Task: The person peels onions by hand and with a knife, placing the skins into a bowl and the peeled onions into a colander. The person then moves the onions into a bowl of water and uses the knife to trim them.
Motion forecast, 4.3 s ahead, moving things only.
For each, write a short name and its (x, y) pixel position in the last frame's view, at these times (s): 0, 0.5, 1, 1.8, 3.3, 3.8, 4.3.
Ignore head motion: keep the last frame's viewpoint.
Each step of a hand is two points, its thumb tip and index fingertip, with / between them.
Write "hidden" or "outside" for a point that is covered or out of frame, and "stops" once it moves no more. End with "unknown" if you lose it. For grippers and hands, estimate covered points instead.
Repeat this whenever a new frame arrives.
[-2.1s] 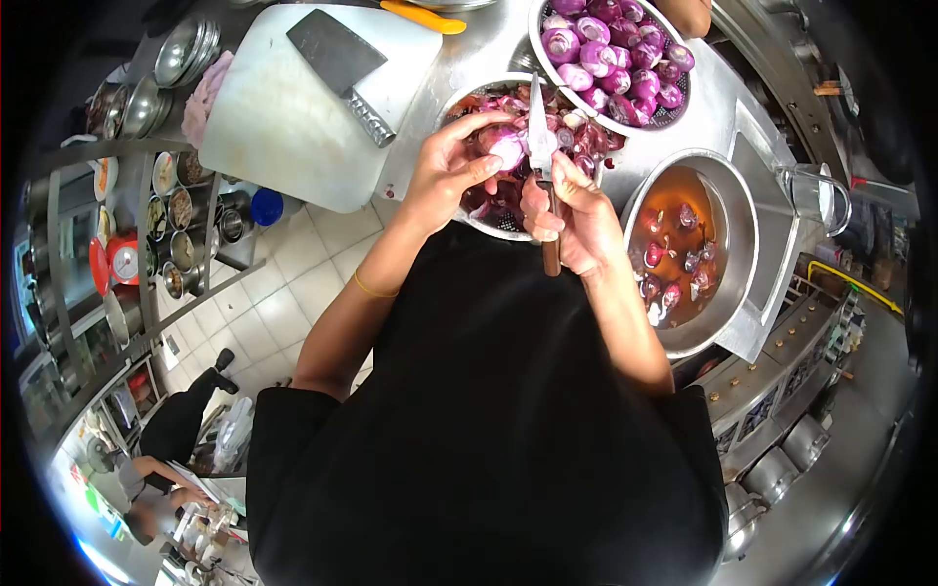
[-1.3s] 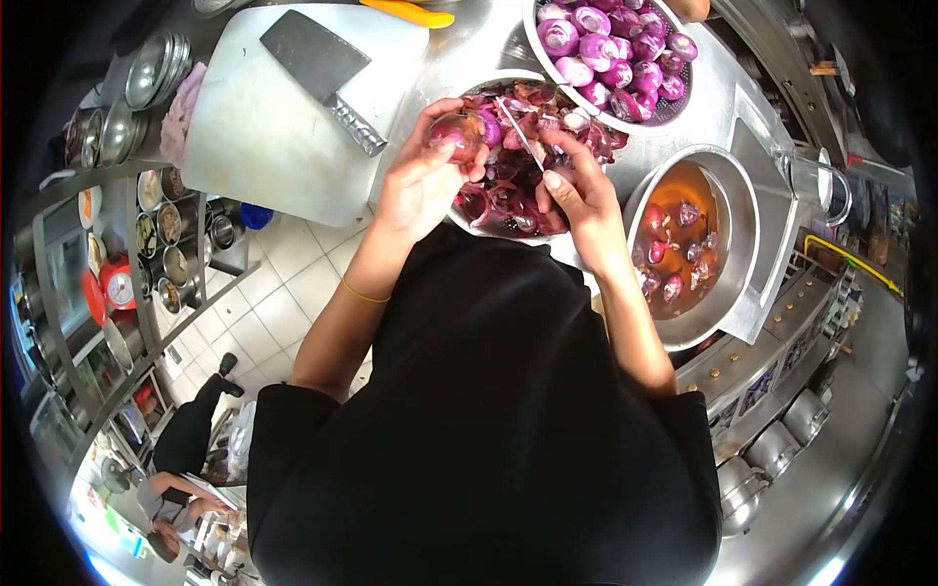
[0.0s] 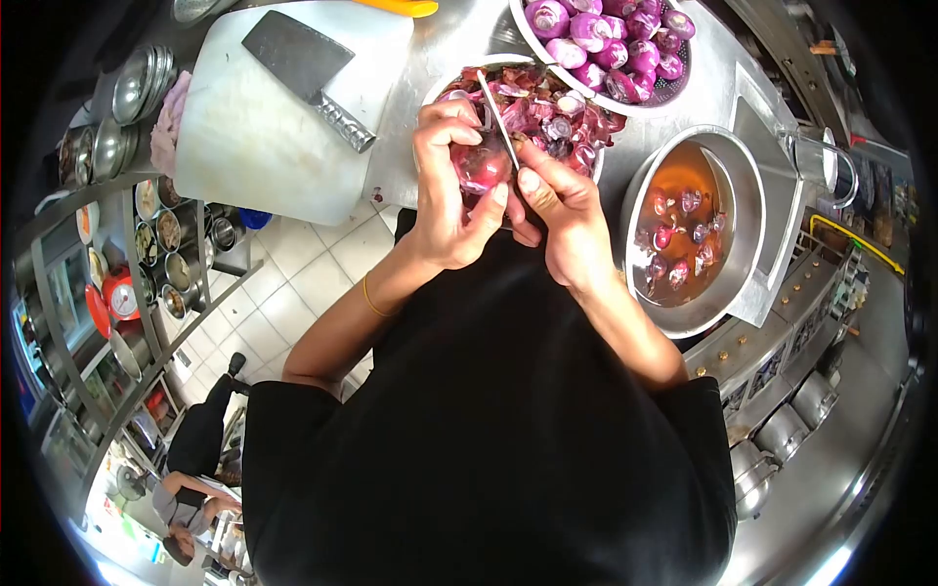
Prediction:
small paring knife with wooden handle: (513, 155) (508, 157) (532, 147) (522, 178) (556, 153) (567, 181) (695, 251)
small red onion: (481, 161) (470, 144) (439, 136) (465, 149) (470, 163) (430, 135) (655, 41)
left hand: (507, 183)/(470, 128) (476, 146)/(469, 110) (410, 130)/(437, 96) (427, 128)/(478, 108) (489, 188)/(474, 108) (446, 153)/(432, 101) (645, 54)/(677, 38)
right hand: (522, 169)/(503, 135) (527, 160)/(506, 130) (538, 152)/(532, 122) (537, 188)/(519, 138) (567, 162)/(537, 128) (577, 187)/(588, 122) (698, 260)/(715, 212)

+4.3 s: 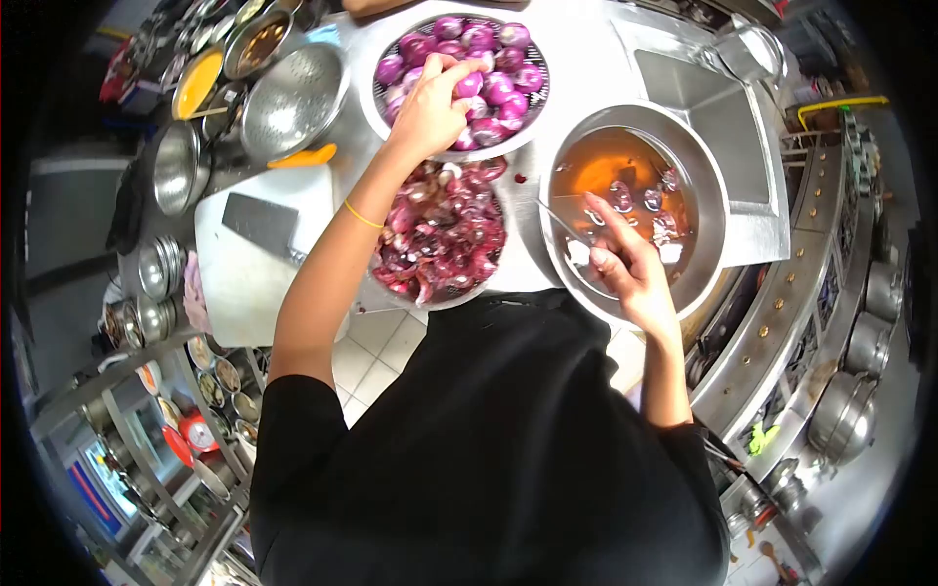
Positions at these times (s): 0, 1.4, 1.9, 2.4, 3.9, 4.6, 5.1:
small paring knife with wooden handle: (586, 243) (760, 263) (768, 263) (767, 254) (639, 226) (458, 214) (439, 249)
small red onion: hidden (677, 182) (670, 178) (707, 181) (626, 232) (380, 237) (400, 239)
left hand: (466, 99)/(481, 64) (659, 169)/(646, 168) (675, 189)/(671, 155) (706, 157)/(717, 170) (609, 208)/(624, 205) (366, 244)/(368, 209) (365, 236)/(386, 202)
right hand: (592, 251)/(590, 195) (763, 272)/(763, 244) (769, 273)/(770, 245) (767, 262)/(769, 233) (647, 232)/(632, 202) (461, 206)/(442, 199) (449, 261)/(434, 215)

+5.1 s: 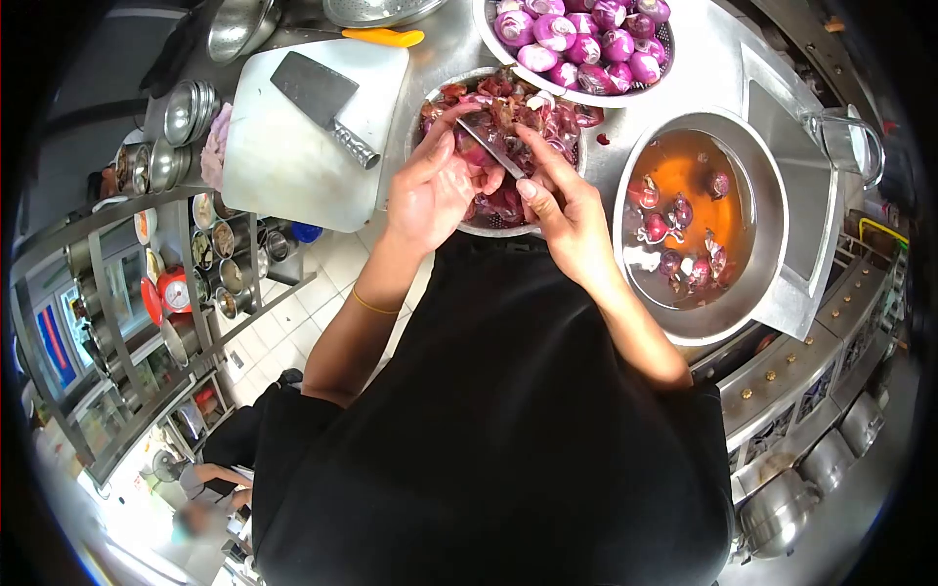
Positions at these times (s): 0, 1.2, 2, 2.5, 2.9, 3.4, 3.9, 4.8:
small paring knife with wooden handle: (514, 170) (512, 155) (505, 144) (505, 130) (499, 156) (524, 190) (491, 162) (493, 151)
small red onion: (476, 142) (481, 150) (415, 138) (446, 144) (433, 149) (417, 144) (443, 141) (457, 150)
left hand: (440, 123)/(476, 98) (502, 165)/(473, 119) (405, 143)/(405, 121) (449, 156)/(433, 116) (447, 160)/(422, 128) (435, 154)/(398, 129) (466, 153)/(425, 126) (483, 160)/(444, 134)
right hand: (521, 187)/(523, 133) (520, 164)/(511, 128) (510, 147)/(513, 114) (509, 138)/(489, 103) (506, 163)/(504, 98) (529, 200)/(516, 154) (499, 170)/(482, 118) (506, 168)/(486, 127)

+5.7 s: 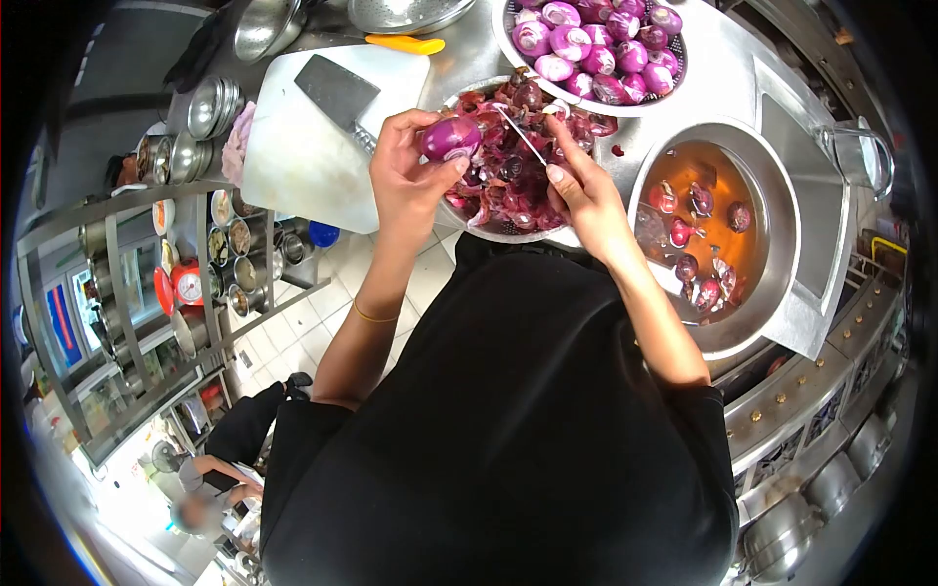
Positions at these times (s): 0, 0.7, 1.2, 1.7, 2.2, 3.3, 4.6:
small paring knife with wooden handle: (544, 163) (520, 172) (542, 171) (527, 177) (511, 167) (499, 168) (515, 154)
small red onion: (451, 139) (471, 149) (457, 143) (458, 144) (465, 157) (455, 125) (428, 122)
left hand: (466, 154)/(435, 111) (486, 163)/(453, 119) (464, 159)/(447, 112) (462, 156)/(448, 122) (457, 163)/(457, 147) (472, 146)/(429, 104) (437, 141)/(407, 105)
right hand: (550, 168)/(547, 122) (525, 172)/(512, 117) (552, 163)/(533, 139) (536, 179)/(535, 140) (521, 172)/(503, 129) (506, 177)/(511, 109) (523, 160)/(523, 115)

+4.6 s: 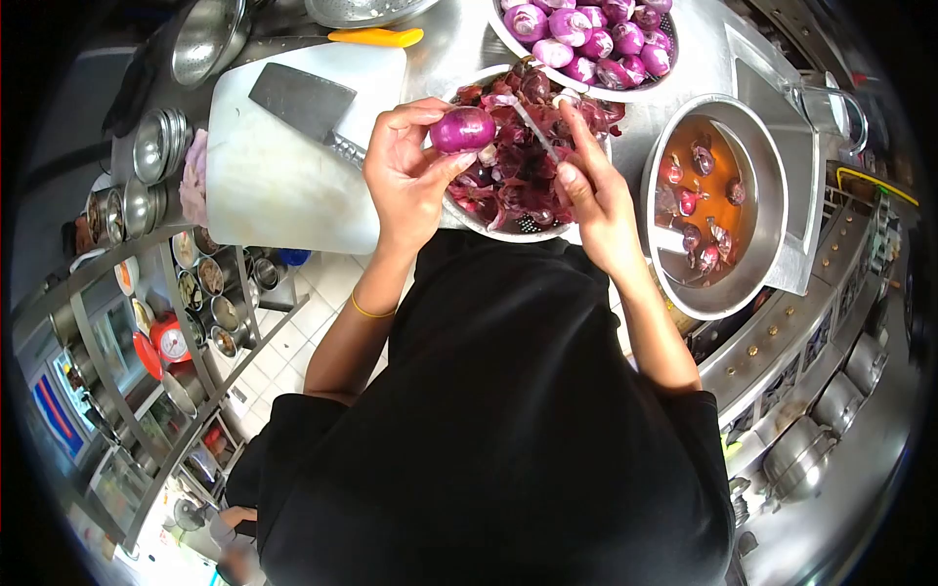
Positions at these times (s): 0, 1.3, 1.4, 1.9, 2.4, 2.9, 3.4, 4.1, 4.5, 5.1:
small paring knife with wooden handle: (554, 158) (521, 151) (543, 143) (548, 185) (644, 236) (758, 279) (756, 256) (754, 258) (749, 251) (677, 215)
small red onion: (462, 130) (473, 146) (473, 147) (457, 111) (633, 43) hidden hidden hidden hidden hidden
small dark red onion: (736, 192) (736, 192) (736, 192) (736, 192) (736, 192) (736, 192) (756, 211) (743, 227) (747, 235) (673, 226)
left hand: (474, 151)/(436, 111) (476, 163)/(449, 126) (478, 164)/(453, 127) (432, 117)/(450, 76) (626, 47)/(650, 30) (744, 219)/(763, 203) (769, 204)/(764, 201) (748, 228)/(746, 202) (750, 237)/(756, 212) (683, 232)/(665, 195)
right hand: (564, 164)/(557, 115) (553, 175)/(514, 127) (550, 155)/(531, 108) (558, 186)/(556, 133) (647, 252)/(668, 200) (756, 296)/(763, 274) (755, 255)/(749, 251) (755, 268)/(757, 243) (749, 266)/(753, 227) (690, 231)/(675, 196)

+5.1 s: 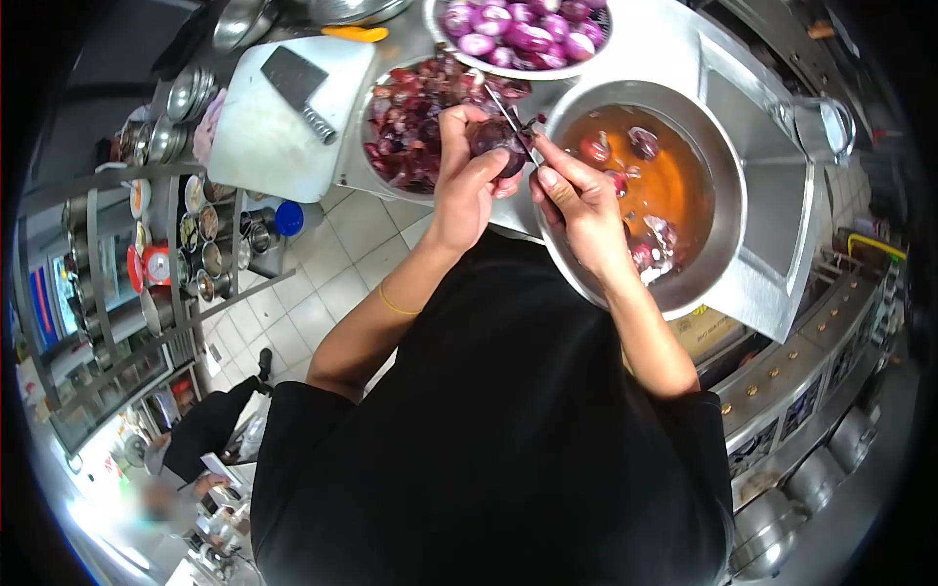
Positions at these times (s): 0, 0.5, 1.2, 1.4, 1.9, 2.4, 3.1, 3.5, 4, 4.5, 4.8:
small paring knife with wooden handle: (528, 152) (400, 107) (398, 93) (424, 68) (364, 119) (363, 120) (367, 125) (390, 105) (426, 86) (374, 125) (376, 125)
small dark red onion: (498, 148) (368, 113) (369, 113) (338, 122) (343, 113) (340, 118) (341, 120) (332, 115) stops
left hand: (503, 149)/(484, 117) (352, 114)/(364, 91) (360, 109)/(371, 91) (330, 121)/(345, 99) (353, 118)/(338, 90) (350, 124)/(336, 96) (356, 126)/(330, 95) (348, 128)/(321, 93) (317, 112)/(341, 82) (328, 112)/(338, 86) (339, 104)/(338, 82)
right hand: (541, 166)/(530, 136) (407, 101)/(395, 86) (404, 83)/(392, 76) (431, 61)/(423, 48) (374, 120)/(359, 98) (378, 122)/(353, 101) (381, 129)/(354, 110) (396, 112)/(379, 89) (425, 89)/(420, 67) (388, 129)/(366, 95) (379, 131)/(373, 103)

